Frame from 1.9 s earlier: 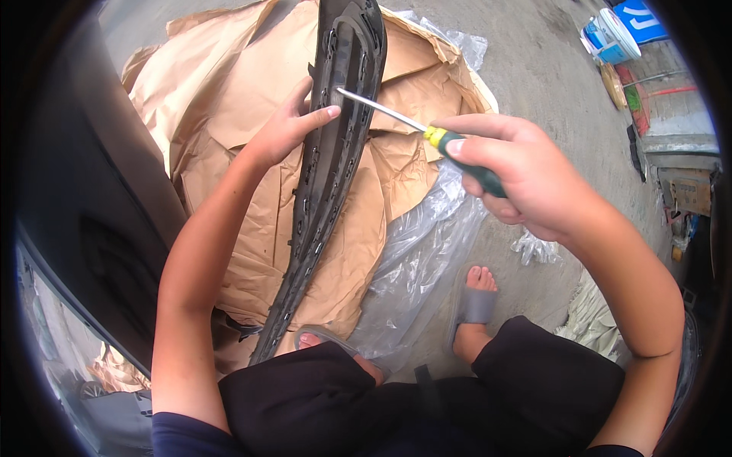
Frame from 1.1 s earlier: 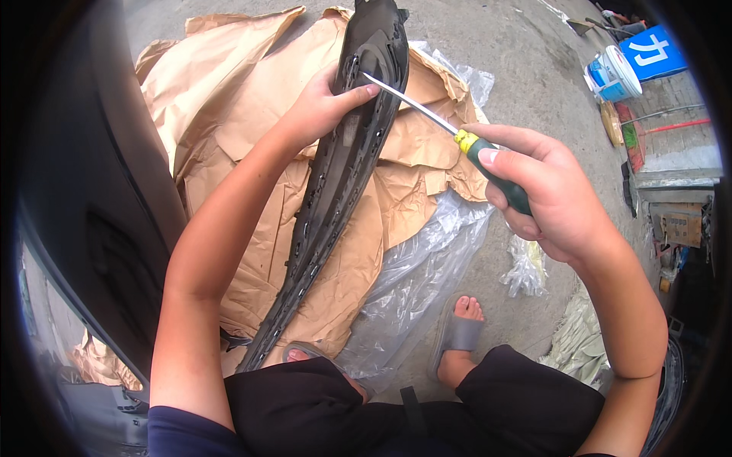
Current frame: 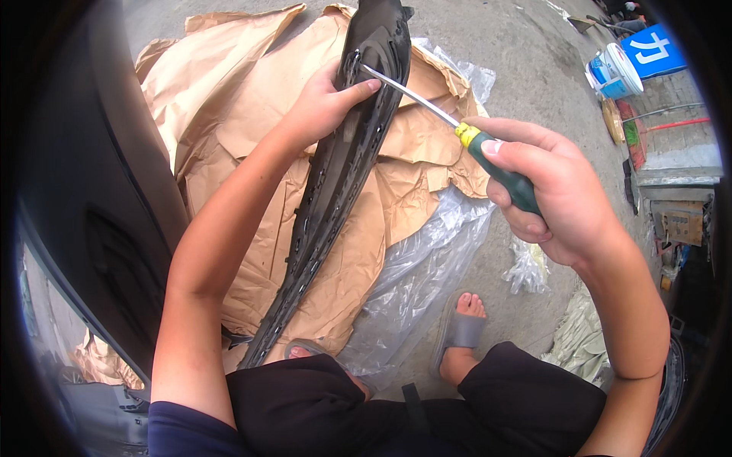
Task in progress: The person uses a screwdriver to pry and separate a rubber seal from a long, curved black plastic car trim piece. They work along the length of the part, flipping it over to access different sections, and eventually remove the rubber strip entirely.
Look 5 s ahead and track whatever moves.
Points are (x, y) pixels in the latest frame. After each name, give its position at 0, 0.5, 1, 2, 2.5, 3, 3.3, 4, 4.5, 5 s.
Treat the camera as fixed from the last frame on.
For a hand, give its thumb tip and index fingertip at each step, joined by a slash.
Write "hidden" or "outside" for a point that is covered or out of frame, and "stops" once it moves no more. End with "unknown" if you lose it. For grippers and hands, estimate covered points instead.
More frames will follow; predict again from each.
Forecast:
long curved black car trim piece with chrome strip: (325, 213) (319, 216) (303, 218) (303, 241) (303, 241) (297, 241) (297, 249) (297, 252) (303, 266) (319, 216)
green and yellow screwdriver: (465, 133) (449, 144) (440, 156) (461, 184) (461, 184) (461, 184) (461, 184) (464, 191) (465, 194) (462, 196)
left hand: (378, 85)/(373, 73) (374, 99)/(367, 82) (369, 96)/(359, 78) (201, 13)/outside (302, 56)/(365, 61) (293, 158)/(282, 163) (313, 177)/(278, 169) (324, 213)/(289, 186) (332, 221)/(294, 191) (336, 228)/(309, 196)
right hand: (490, 143)/(465, 130) (476, 153)/(448, 142) (461, 176)/(439, 162) (522, 131)/(535, 112) (389, 23)/(404, 8) (485, 234)/(482, 208) (469, 236)/(460, 209) (462, 214)/(470, 215) (463, 216)/(475, 208) (387, 94)/(393, 83)

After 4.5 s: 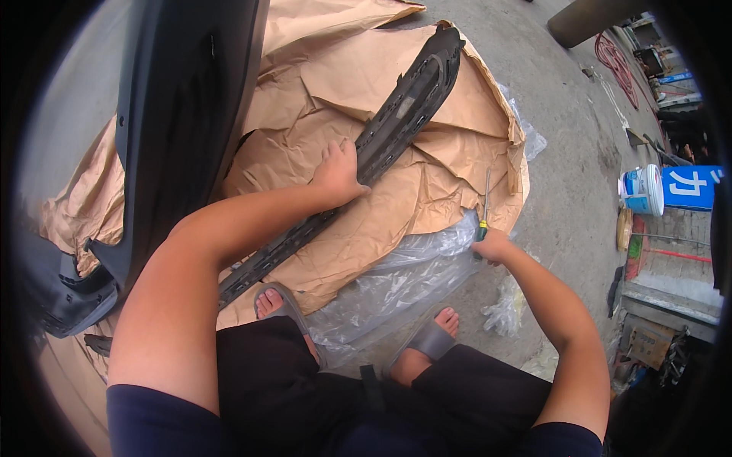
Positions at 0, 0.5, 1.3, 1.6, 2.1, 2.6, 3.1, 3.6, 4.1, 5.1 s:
long curved black car trim piece with chrome strip: (320, 217) (371, 175) (375, 187) (365, 184) (337, 216) (330, 226) (333, 228) (336, 223) (330, 220) (345, 230)
green and yellow screwdriver: (483, 224) (481, 224) (481, 224) (481, 224) (481, 224) (481, 224) (481, 224) (481, 224) (483, 217) (503, 238)
left hand: (366, 191)/(347, 150) (368, 198)/(362, 158) (370, 212)/(361, 167) (371, 209)/(357, 162) (333, 174)/(338, 192) (350, 191)/(353, 213) (348, 187)/(355, 205) (346, 187)/(355, 203) (341, 186)/(354, 206) (347, 250)/(351, 225)
right hand: (471, 243)/(483, 242) (478, 110)/(481, 106) (479, 115)/(478, 105) (443, 121)/(425, 119) (399, 140)/(392, 140) (405, 136)/(397, 136) (414, 141)/(401, 154) (426, 178)/(425, 187) (483, 222)/(492, 217) (499, 257)/(496, 249)

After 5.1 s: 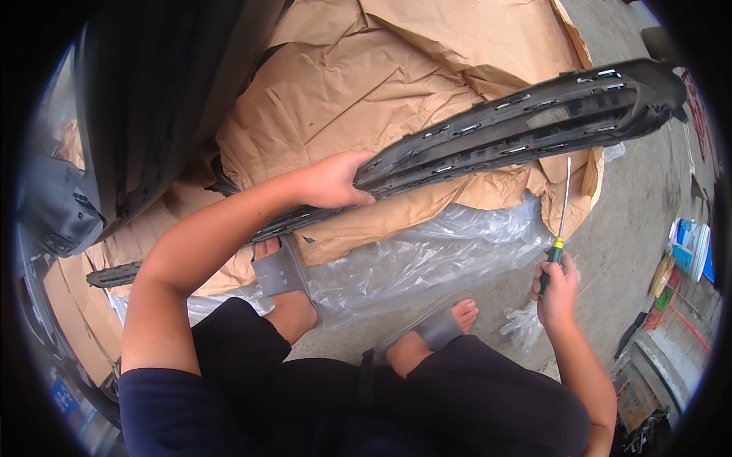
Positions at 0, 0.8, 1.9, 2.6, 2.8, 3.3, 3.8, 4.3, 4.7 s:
long curved black car trim piece with chrome strip: (377, 177) (376, 133) (378, 160) (379, 164) (381, 165) (366, 161) (370, 152) (375, 154) (368, 148)
green and yellow screwdriver: (558, 243) (483, 244) (433, 262) (406, 260) (404, 265) (399, 258) (401, 255) (401, 254) (399, 248)
left hand: (373, 203)/(385, 173) (386, 145)/(381, 140) (370, 184)/(381, 155) (374, 181)/(380, 157) (374, 184)/(380, 160) (365, 118)/(389, 158) (375, 108)/(400, 164) (406, 142)/(386, 161) (401, 141)/(383, 159)
right hand: (547, 263)/(546, 252) (502, 273)/(491, 240) (443, 288)/(443, 263) (409, 279)/(411, 260) (404, 284)/(409, 261) (400, 281)/(407, 255) (404, 278)/(410, 253) (404, 280)/(410, 257) (402, 275)/(407, 251)

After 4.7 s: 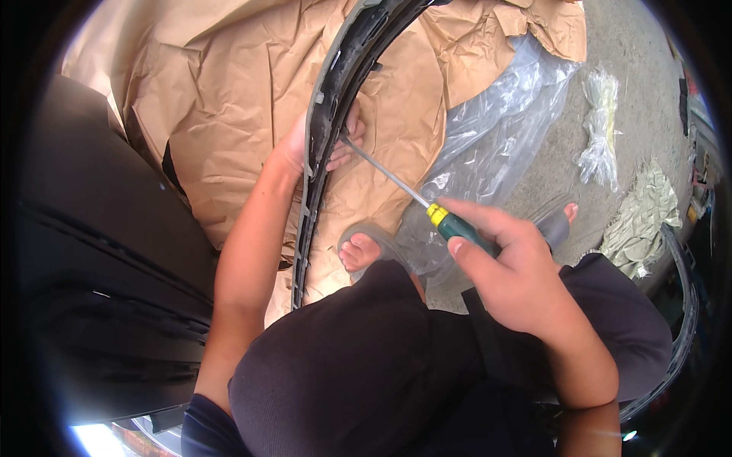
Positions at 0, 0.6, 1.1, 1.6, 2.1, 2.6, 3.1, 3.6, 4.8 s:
long curved black car trim piece with chrome strip: (324, 137) (316, 135) (317, 138) (305, 130) (305, 129) (293, 131) (295, 134) (300, 136) (304, 132)
green and yellow screwdriver: (436, 214) (426, 210) (425, 209) (410, 210) (408, 196) (409, 200) (411, 205) (416, 212) (406, 202)
left hand: (344, 101)/(346, 131) (334, 105)/(339, 133) (334, 115)/(347, 139) (320, 102)/(330, 138) (316, 102)/(327, 133) (300, 102)/(319, 133) (303, 103)/(322, 134) (303, 102)/(329, 134) (312, 104)/(332, 133)
right hand: (458, 246)/(446, 210) (446, 242)/(434, 203) (443, 233)/(433, 199) (428, 233)/(419, 198) (423, 213)/(413, 185) (429, 215)/(410, 201) (434, 215)/(416, 203) (432, 224)/(414, 213) (396, 199)/(403, 193)

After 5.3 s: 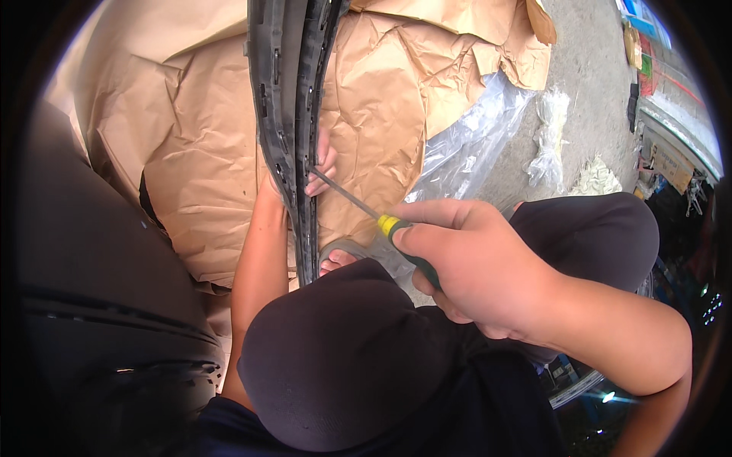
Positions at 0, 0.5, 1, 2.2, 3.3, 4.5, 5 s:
long curved black car trim piece with chrome strip: (294, 158) (294, 152) (274, 151) (319, 278) (385, 241) (382, 397) (404, 397)
green and yellow screwdriver: (389, 225) (426, 247) (498, 117) (517, 159) stops
left hand: (295, 131)/(317, 160) (297, 138)/(322, 162) (312, 115)/(336, 147) (338, 289)/(307, 281) (342, 330)/(312, 322) (316, 454)/(303, 419) (331, 452)/(312, 426)
right hand: (402, 233)/(396, 224) (441, 263)/(423, 242) (534, 143)/(531, 116) (330, 165)/(283, 180) (517, 158)/(541, 165) (551, 285)/(600, 219) (552, 302)/(605, 262)

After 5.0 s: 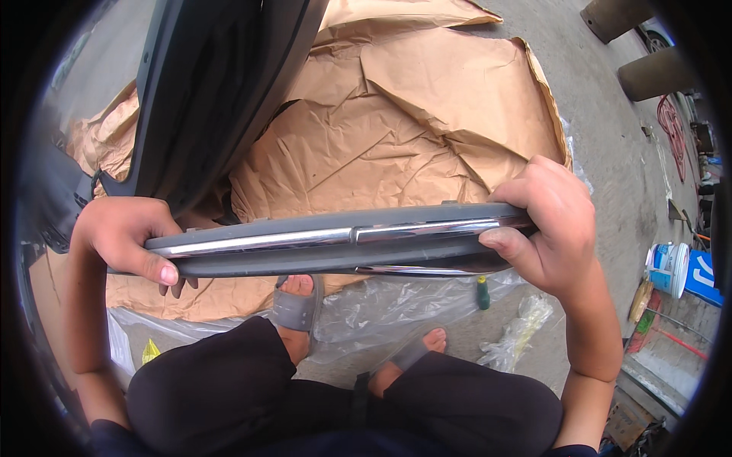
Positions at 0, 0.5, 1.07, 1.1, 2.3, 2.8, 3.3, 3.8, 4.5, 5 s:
long curved black car trim piece with chrome strip: (332, 243) (347, 257) (348, 257) (347, 257) (429, 265) (405, 269) (416, 279) (420, 286) (422, 301) (418, 306)
green and yellow screwdriver: (482, 281) (482, 281) (482, 281) (482, 281) (483, 293) (613, 341) (629, 384) (621, 368) (647, 286) (647, 282)
left hand: (174, 291)/(181, 284) (166, 296)/(175, 290) (160, 296)/(175, 292) (163, 295)/(178, 291) (420, 304)/(446, 276) (388, 298)/(452, 268) (386, 307)/(452, 273) (386, 317)/(453, 275) (381, 326)/(461, 295) (394, 336)/(473, 305)
right hand: (468, 242)/(503, 202) (595, 214)/(518, 191) (489, 288)/(499, 201) (483, 286)/(497, 207) (471, 302)/(485, 289) (647, 372)/(647, 343) unknown

